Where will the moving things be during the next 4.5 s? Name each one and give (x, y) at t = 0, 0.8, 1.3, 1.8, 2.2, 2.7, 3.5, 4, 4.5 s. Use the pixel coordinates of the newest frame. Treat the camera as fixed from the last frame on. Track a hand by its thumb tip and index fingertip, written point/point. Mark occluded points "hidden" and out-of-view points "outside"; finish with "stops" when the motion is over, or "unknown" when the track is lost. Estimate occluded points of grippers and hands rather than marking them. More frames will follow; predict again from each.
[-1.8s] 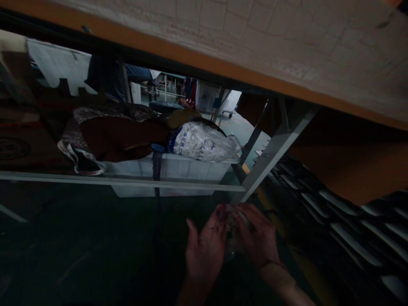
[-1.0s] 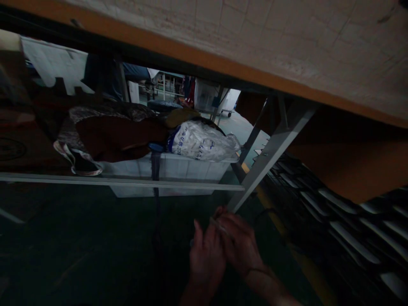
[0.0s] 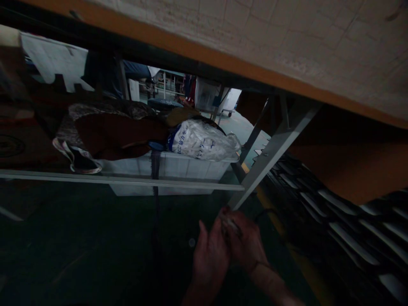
stained light cloth rag: (230, 226) (233, 220) (231, 218) (225, 228) (219, 238) (224, 237) (220, 229) (220, 242) (226, 243)
left hand: (204, 220)/(226, 212) (204, 219)/(226, 213) (203, 219)/(227, 212) (209, 213)/(228, 206) (216, 226)/(230, 218) (222, 234)/(228, 223) (219, 230)/(231, 222) (212, 229)/(222, 224) (217, 231)/(231, 228)

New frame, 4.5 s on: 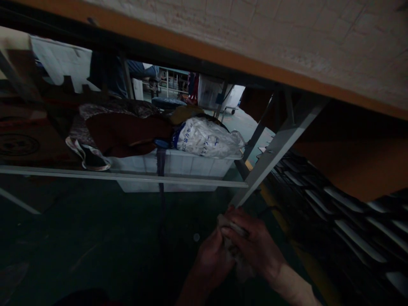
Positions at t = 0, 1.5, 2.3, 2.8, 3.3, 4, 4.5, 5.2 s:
stained light cloth rag: (231, 236) (240, 249) (252, 235) (236, 218) (229, 224) (237, 210) (232, 215) (225, 222)
left hand: (222, 225)/(235, 222) (227, 234)/(225, 204) (199, 212)/(231, 206) (226, 225)/(238, 218) (231, 234)/(234, 212) (210, 215)/(233, 211) (208, 214)/(234, 210) (205, 213)/(228, 206)
right hand: (226, 226)/(225, 232) (231, 235)/(229, 240) (246, 216)/(244, 210) (236, 217)/(226, 216) (235, 221)/(224, 216) (233, 219)/(223, 213) (232, 220)/(222, 213) (229, 224)/(217, 219)

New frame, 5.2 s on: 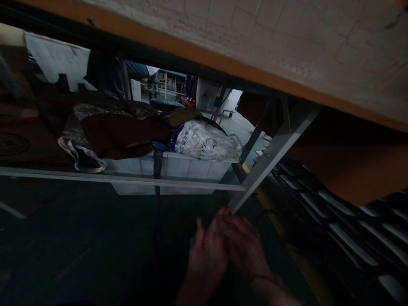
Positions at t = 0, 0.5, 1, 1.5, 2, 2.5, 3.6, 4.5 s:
stained light cloth rag: (223, 226) (237, 233) (227, 231) (227, 227) (234, 218) (227, 222) (222, 231) (243, 228)
left hand: (203, 217)/(226, 210) (208, 221)/(233, 214) (209, 221)/(229, 213) (209, 223)/(229, 215) (212, 225)/(232, 217) (209, 222)/(228, 215) (202, 218)/(226, 211) (192, 217)/(210, 202)
right hand: (227, 229)/(215, 223) (235, 220)/(229, 220) (231, 223)/(222, 221) (231, 221)/(221, 219) (230, 221)/(222, 223) (228, 221)/(219, 221) (227, 227)/(218, 223) (243, 219)/(237, 214)

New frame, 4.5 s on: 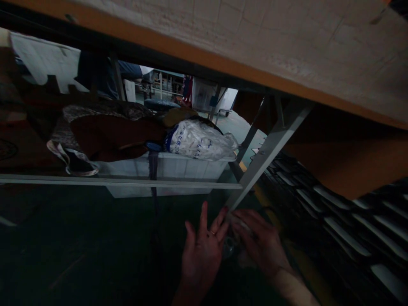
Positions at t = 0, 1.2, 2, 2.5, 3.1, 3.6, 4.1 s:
stained light cloth rag: (238, 226) (240, 229) (222, 224) (236, 239) (226, 225) (229, 247) (231, 242)
left hand: (187, 218)/(205, 202) (184, 219)/(207, 207) (182, 219)/(208, 207) (171, 208)/(199, 192) (204, 219)/(215, 205) (209, 221)/(205, 209) (213, 222)/(213, 205)
right hand: (238, 218)/(232, 213) (240, 219)/(234, 213) (228, 224)/(215, 220) (233, 237)/(222, 227) (226, 230)/(214, 221) (226, 226)/(223, 224) (225, 227)/(217, 225)

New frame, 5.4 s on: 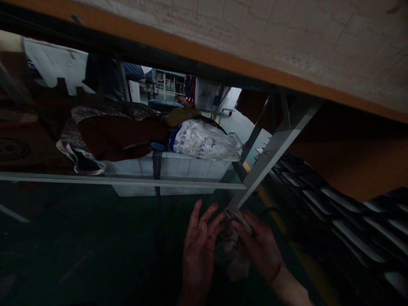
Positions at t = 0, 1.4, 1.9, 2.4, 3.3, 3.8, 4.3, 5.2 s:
stained light cloth rag: (236, 238) (240, 254) (237, 255) (247, 271) (233, 268) (238, 257) (230, 260) (237, 265)
left hand: (203, 220)/(200, 203) (206, 223)/(193, 200) (225, 235)/(204, 204) (214, 243)/(203, 207) (225, 249)/(217, 212) (189, 229)/(192, 200) (208, 242)/(202, 205) (197, 241)/(195, 202)
right hand: (234, 218)/(230, 220) (231, 235)/(231, 239) (231, 234)/(231, 246) (238, 251)/(251, 262) (228, 260)/(221, 263) (231, 235)/(235, 252) (226, 245)/(222, 256) (227, 239)/(230, 250)

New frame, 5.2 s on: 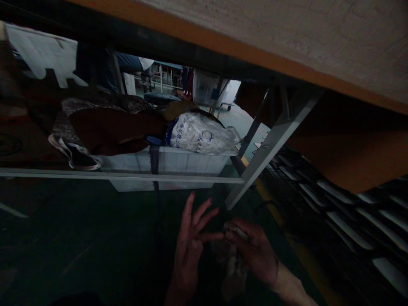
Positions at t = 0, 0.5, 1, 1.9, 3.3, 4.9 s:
stained light cloth rag: (234, 255) (225, 247) (231, 235) (224, 235) (237, 228) hidden
left hand: (194, 233)/(192, 196) (204, 239)/(197, 197) (192, 231)/(188, 197) (202, 226)/(197, 199) (197, 219)/(221, 218) unknown
right hand: (225, 231)/(227, 241) (225, 239)/(220, 245) (229, 229)/(224, 226) (227, 231)/(221, 234) (235, 216)/(231, 213) (270, 210)/(265, 213)

